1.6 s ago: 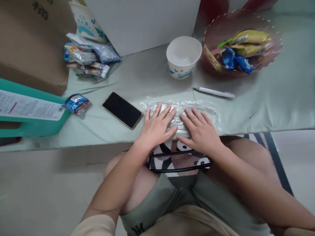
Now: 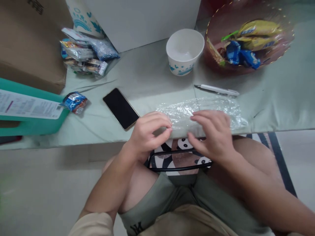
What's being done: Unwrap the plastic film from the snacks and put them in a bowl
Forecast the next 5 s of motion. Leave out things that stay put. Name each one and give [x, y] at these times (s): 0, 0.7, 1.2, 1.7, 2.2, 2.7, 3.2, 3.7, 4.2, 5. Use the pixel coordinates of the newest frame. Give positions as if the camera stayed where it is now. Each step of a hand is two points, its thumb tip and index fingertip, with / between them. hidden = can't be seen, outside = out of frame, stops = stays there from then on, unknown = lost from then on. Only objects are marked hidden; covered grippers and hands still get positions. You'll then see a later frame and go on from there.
clear plastic film: [199, 115] [201, 141] [184, 128] [176, 104] [175, 98] [170, 103] [177, 110] [183, 111] [184, 114] [180, 110]
left hand: [170, 128]/[172, 132] [183, 140]/[193, 138] [171, 121]/[175, 122] [170, 120]/[172, 121] [163, 111]/[163, 105] [158, 109]/[157, 103] [164, 111]/[161, 101] [176, 120]/[165, 115] [177, 109]/[168, 113] [167, 105]/[164, 107]
right hand: [192, 128]/[189, 120] [205, 147]/[213, 154] [193, 133]/[193, 132] [198, 109]/[197, 117] [189, 102]/[188, 101] [188, 101]/[190, 93] [193, 110]/[190, 105] [198, 108]/[200, 96] [200, 112]/[196, 99] [170, 126]/[166, 111]

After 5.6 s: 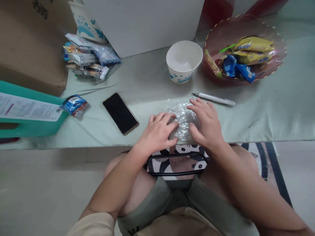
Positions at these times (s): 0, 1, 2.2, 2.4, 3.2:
clear plastic film: [181, 119] [175, 109] [167, 134] [182, 132] [184, 127]
left hand: [176, 138]/[177, 128] [167, 119]/[169, 121] [153, 102]/[152, 102] [166, 109]/[171, 110] [179, 118]/[175, 117]
right hand: [188, 125]/[183, 109] [186, 118]/[186, 111] [169, 143]/[159, 139] [177, 136]/[170, 137] [185, 119]/[184, 119]

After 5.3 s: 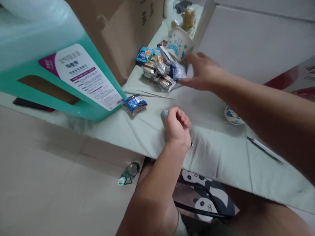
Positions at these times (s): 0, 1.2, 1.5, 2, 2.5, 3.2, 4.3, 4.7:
bundle of snack bars: [162, 65] [259, 70] [259, 133] [257, 130] [228, 126] [237, 134] [209, 115] [234, 125]
clear plastic film: hidden [260, 66] [260, 133] [257, 130] [229, 126] [237, 134] [208, 114] [233, 125]
white utility knife: [266, 150] [266, 150] [266, 150] [266, 150] [268, 145] [262, 146] [267, 152] [274, 146]
blue snack packet: [178, 71] [225, 96] [227, 140] [240, 147] [247, 139] stops
left hand: [179, 108]/[178, 117] [190, 107]/[189, 115] [220, 116]/[218, 121] [266, 127]/[242, 114] [233, 111]/[223, 115] [240, 128]/[231, 119] [205, 108]/[208, 105] [241, 130]/[226, 110]
right hand: [181, 81]/[183, 61] [280, 77]/[253, 65] [284, 140]/[253, 125] [258, 151]/[256, 134] [267, 148]/[267, 141] [263, 154]/[257, 142] [260, 159]/[258, 147] [274, 153]/[270, 142]

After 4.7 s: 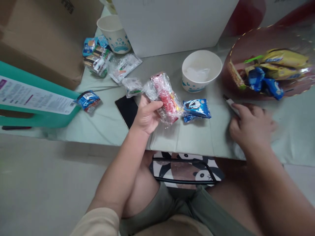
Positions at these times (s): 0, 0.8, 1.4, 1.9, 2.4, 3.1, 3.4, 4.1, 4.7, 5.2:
bundle of snack bars: [165, 100] [198, 112] [195, 112] [197, 119] [207, 127] [205, 118] [207, 119] [206, 113] [207, 113] [197, 112]
clear plastic film: [164, 100] [194, 112] [186, 109] [192, 120] [194, 134] [199, 118] [199, 118] [198, 112] [197, 118] [186, 121]
white utility knife: [235, 108] [242, 113] stops
blue snack packet: [196, 110] [196, 110] [196, 110] [196, 110] [190, 108] [160, 90] stops
left hand: [166, 103]/[158, 84] [187, 113]/[178, 102] [157, 96]/[152, 103] [174, 117]/[183, 111] [188, 119]/[193, 107] [185, 112]/[184, 104] [183, 112]/[184, 112] [175, 95]/[168, 99] [165, 103]/[162, 108] [163, 104]/[156, 109]
right hand: [236, 116]/[234, 105] [200, 119]/[209, 104] [219, 110]/[214, 115] [214, 115]/[221, 112] [224, 115]/[231, 115] [223, 122]/[219, 110] [227, 117]/[223, 109] [232, 118]/[229, 103] [220, 137]/[222, 145] [211, 126]/[211, 111]

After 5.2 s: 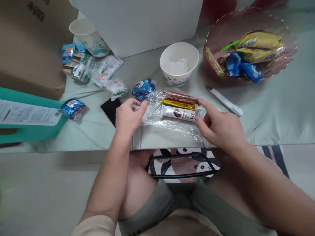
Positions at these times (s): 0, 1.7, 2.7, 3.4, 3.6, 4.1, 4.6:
bundle of snack bars: [179, 106] [196, 106] outside [237, 23] stops
clear plastic film: [172, 117] [159, 121] [157, 124] [149, 127] [149, 131] [174, 111] [180, 109]
left hand: [147, 103]/[141, 109] [121, 93]/[139, 107] [109, 104]/[120, 118] [104, 94]/[127, 113] [96, 98]/[124, 113] [136, 105]/[131, 105] [144, 99]/[139, 100]
right hand: [196, 119]/[195, 104] [187, 101]/[193, 94] outside [234, 29]/[251, 12] [200, 84]/[201, 66] [214, 91]/[214, 91] [230, 86]/[229, 85]

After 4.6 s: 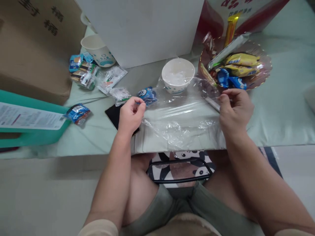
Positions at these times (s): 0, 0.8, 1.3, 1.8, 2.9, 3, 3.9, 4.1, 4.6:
clear plastic film: [180, 115] [180, 113] [170, 117] [164, 125] [161, 131] [162, 131] [164, 123] [166, 123] [162, 121]
left hand: [148, 106]/[143, 106] [138, 112]/[135, 100] [142, 109]/[136, 102] [142, 112]/[137, 105] [138, 124]/[135, 119] [139, 128]/[136, 123] [136, 107]/[128, 104] [137, 106]/[129, 104] [134, 106]/[126, 104]

